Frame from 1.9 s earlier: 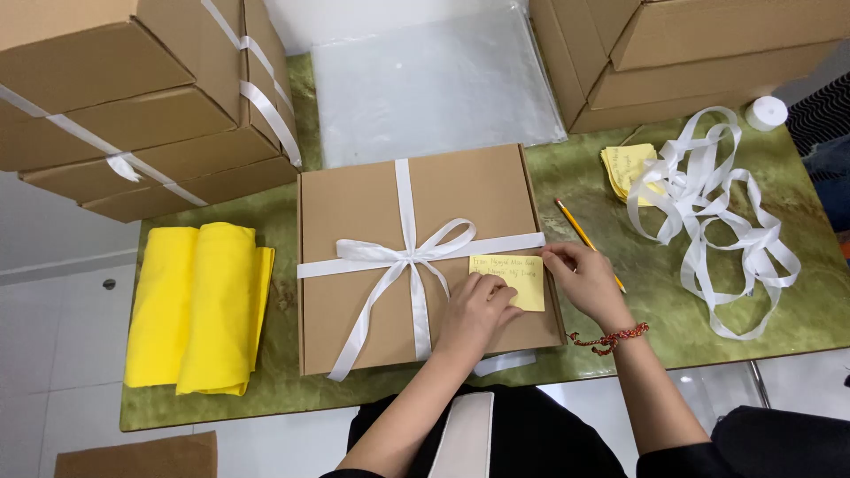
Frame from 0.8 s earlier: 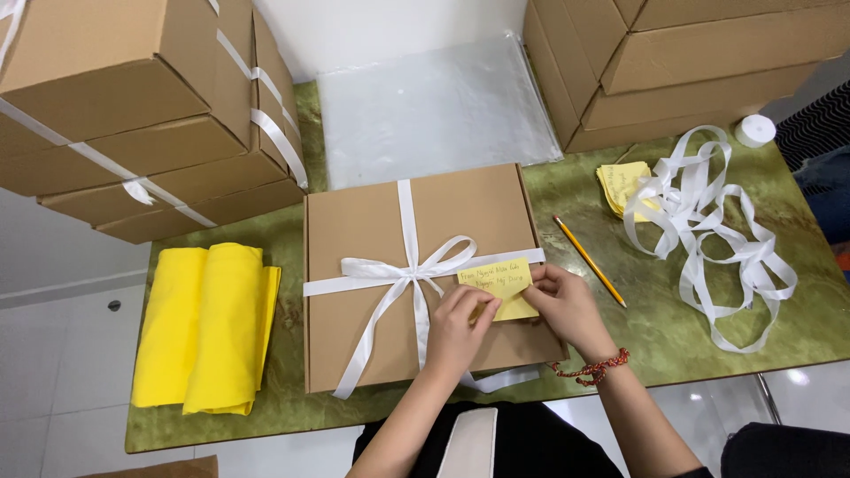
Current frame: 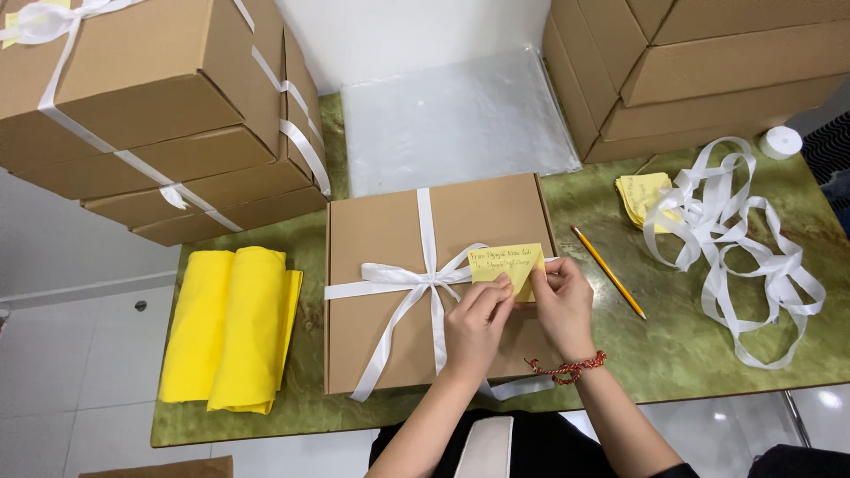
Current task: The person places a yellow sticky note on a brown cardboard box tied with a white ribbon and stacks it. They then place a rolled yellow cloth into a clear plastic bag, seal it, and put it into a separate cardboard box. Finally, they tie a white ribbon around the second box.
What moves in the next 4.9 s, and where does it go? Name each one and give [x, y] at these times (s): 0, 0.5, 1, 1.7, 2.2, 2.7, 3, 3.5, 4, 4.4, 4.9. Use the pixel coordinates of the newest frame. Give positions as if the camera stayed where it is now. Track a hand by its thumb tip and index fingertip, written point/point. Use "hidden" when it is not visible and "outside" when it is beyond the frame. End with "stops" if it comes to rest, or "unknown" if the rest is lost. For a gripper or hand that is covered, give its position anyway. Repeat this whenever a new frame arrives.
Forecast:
yellow sticky note with handwriting: [505, 270] [523, 270] [533, 282] [465, 256] [375, 251] [373, 265] [378, 263] [376, 262] [373, 260] [377, 261] outside
yellow sticky note pad: [521, 285] [546, 265] [594, 241] [640, 253] stops
left hand: [512, 295]/[512, 295] [520, 303]/[522, 307] [544, 309]/[541, 314] [480, 283]/[482, 290] [293, 299]/[287, 287] [347, 272]/[318, 252] [355, 272]/[327, 246] [355, 279]/[334, 245] [372, 269]/[365, 251] [364, 266]/[343, 251] [356, 286]/[325, 267]
right hand: [533, 268]/[532, 272] [548, 254]/[550, 259] [624, 240]/[627, 244] [505, 243]/[509, 237] [393, 222]/[390, 218] [394, 239]/[392, 234] [399, 239]/[399, 234] [401, 245]/[404, 236] [384, 269]/[381, 250] [399, 266]/[403, 240] [444, 255]/[443, 227]

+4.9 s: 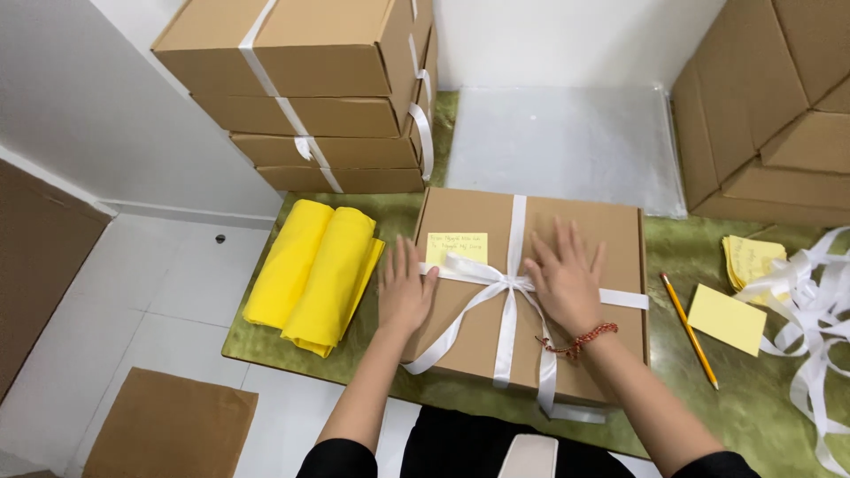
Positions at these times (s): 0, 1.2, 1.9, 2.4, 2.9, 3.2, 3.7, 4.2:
brown cardboard box with white ribbon: [526, 289] [538, 211] outside outside outside outside stops
left hand: [437, 267]/[411, 242] [337, 248]/[375, 237] [72, 64]/[83, 44] [125, 25]/[131, 23] [124, 9]/[125, 16] [197, 40]/[179, 9] [453, 168]/[466, 169] [550, 224]/[564, 227]
right hand: [527, 262]/[532, 236] [702, 282]/[685, 285] outside outside outside [429, 63]/[441, 61] [630, 220]/[631, 217] [672, 204]/[675, 208]

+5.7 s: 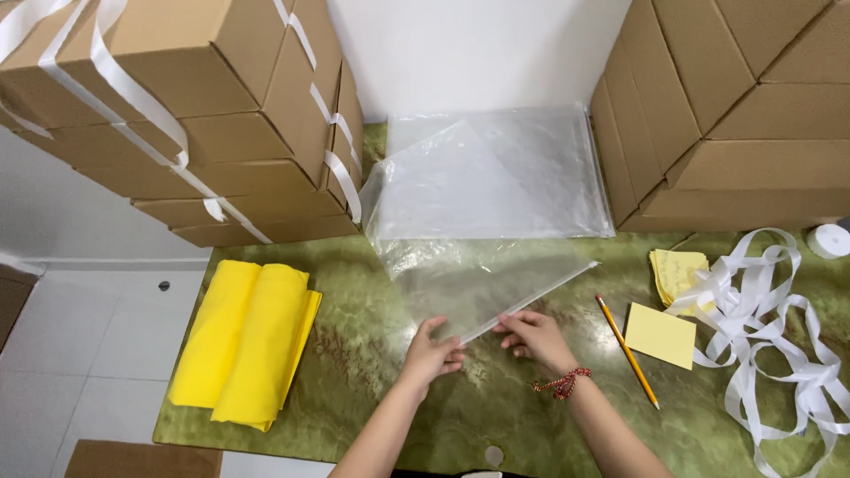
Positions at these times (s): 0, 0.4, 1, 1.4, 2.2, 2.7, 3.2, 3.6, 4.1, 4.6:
clear plastic zip bag: [467, 232] [451, 243] [444, 265] [441, 267] [481, 238] [479, 244] [481, 243] [479, 245] [478, 244] [489, 248]
left hand: [458, 341]/[446, 320] [410, 343]/[394, 329] [514, 352]/[510, 343] [508, 337]/[499, 342] [398, 331]/[395, 336] [410, 352]/[404, 350] [413, 354]/[406, 352] [449, 348]/[436, 337] [439, 330]/[437, 332] [452, 319]/[446, 326]
right hand: [500, 320]/[497, 322] [564, 296]/[564, 304] [522, 337]/[521, 352] [520, 327]/[523, 340] [604, 292]/[615, 303] [601, 294]/[579, 314] [512, 331]/[520, 328] [511, 323]/[512, 325] [532, 312]/[513, 340] [460, 294]/[469, 263]

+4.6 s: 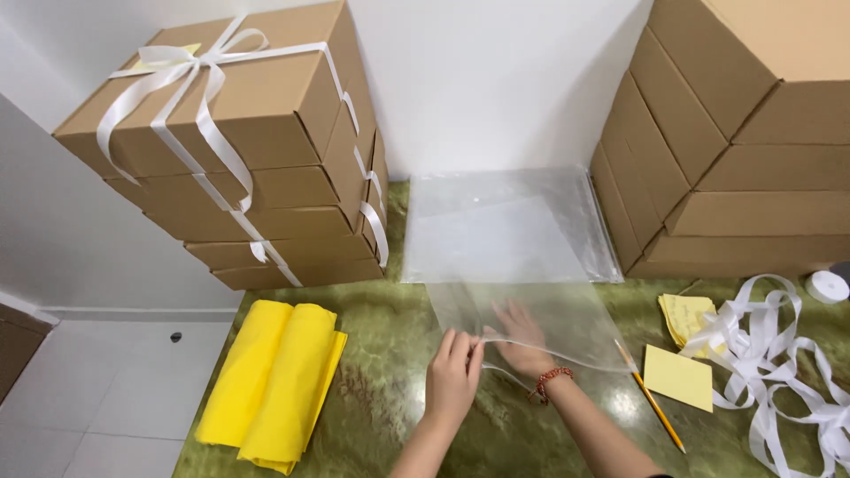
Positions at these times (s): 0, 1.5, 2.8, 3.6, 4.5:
clear plastic zip bag: [511, 281] [467, 289] [502, 278] [511, 284] [511, 284]
rolled yellow cloth: [294, 385] [294, 385] [314, 381] [388, 395] [398, 395]
left hand: [481, 344]/[475, 351] [436, 349]/[434, 347] [323, 382]/[280, 371] [406, 388]/[361, 347] [420, 400]/[410, 354]
right hand: [483, 328]/[490, 300] [462, 310]/[488, 264] [469, 393]/[478, 350] [422, 406]/[411, 372] [437, 374]/[439, 377]

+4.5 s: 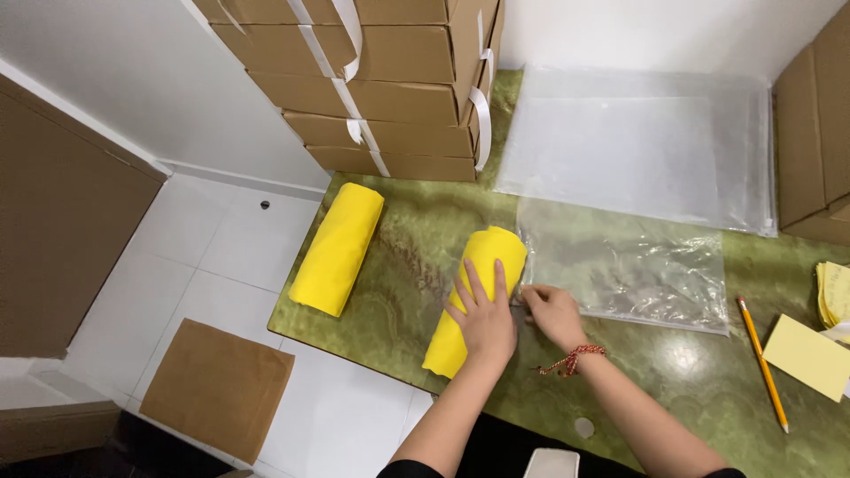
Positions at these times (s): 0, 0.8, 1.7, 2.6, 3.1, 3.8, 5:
clear plastic zip bag: [622, 215] [622, 215] [613, 221] [643, 193] [636, 200] [678, 237] [645, 202]
rolled yellow cloth: [475, 301] [491, 284] [715, 319] [689, 380] [683, 376] [683, 250] [608, 127]
left hand: [497, 311]/[495, 266] [509, 286]/[471, 267] [609, 327]/[601, 321] [597, 301]/[626, 258] [583, 299]/[619, 239] [600, 317]/[675, 302] [549, 318]/[546, 278]
right hand: [518, 291]/[517, 293] [510, 277]/[509, 275] [712, 309]/[707, 293] [677, 360]/[669, 348] [668, 360]/[659, 345] [698, 240]/[663, 243] [597, 142]/[613, 138]

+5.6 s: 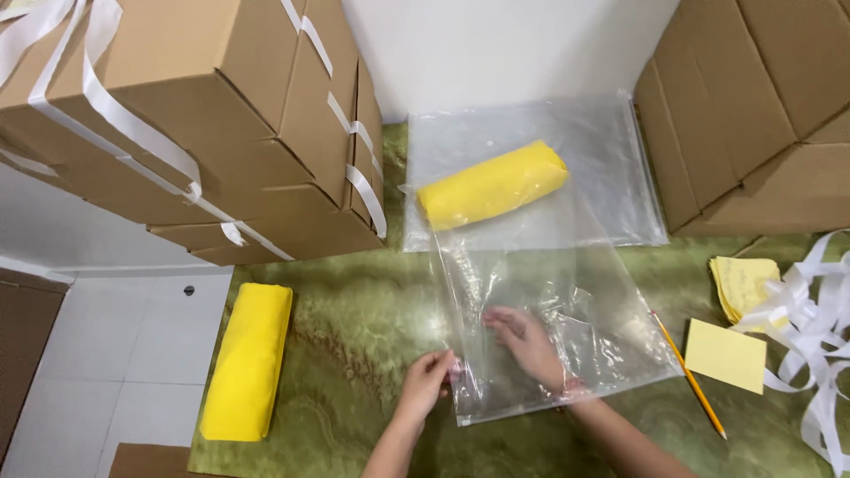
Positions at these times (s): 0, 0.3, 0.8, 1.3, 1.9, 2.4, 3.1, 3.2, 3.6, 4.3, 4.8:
clear plastic zip bag: [531, 285] [527, 293] [516, 309] [504, 268] [493, 254] [504, 266] [510, 299] [510, 299] [510, 299] [512, 308] [510, 307]
rolled yellow cloth: [493, 186] [493, 186] [493, 186] [480, 206] [484, 204] [490, 203] stops
left hand: [451, 352]/[457, 363] [443, 357]/[445, 370] [435, 356]/[410, 342] [484, 202]/[469, 183] [498, 211]/[472, 178] [467, 256]/[486, 233] [451, 323]/[430, 290] [459, 342]/[441, 307] [408, 406]/[410, 366] [435, 397]/[435, 391] [441, 392]/[431, 394]
right hand: [497, 324]/[488, 310] [547, 441]/[523, 419] [573, 257]/[565, 233] [510, 181]/[511, 164] [514, 191]/[520, 170] [525, 222]/[550, 190] [558, 284]/[574, 252] [530, 318]/[542, 282] [543, 359]/[547, 318] [455, 406]/[447, 383] [441, 390]/[437, 378]

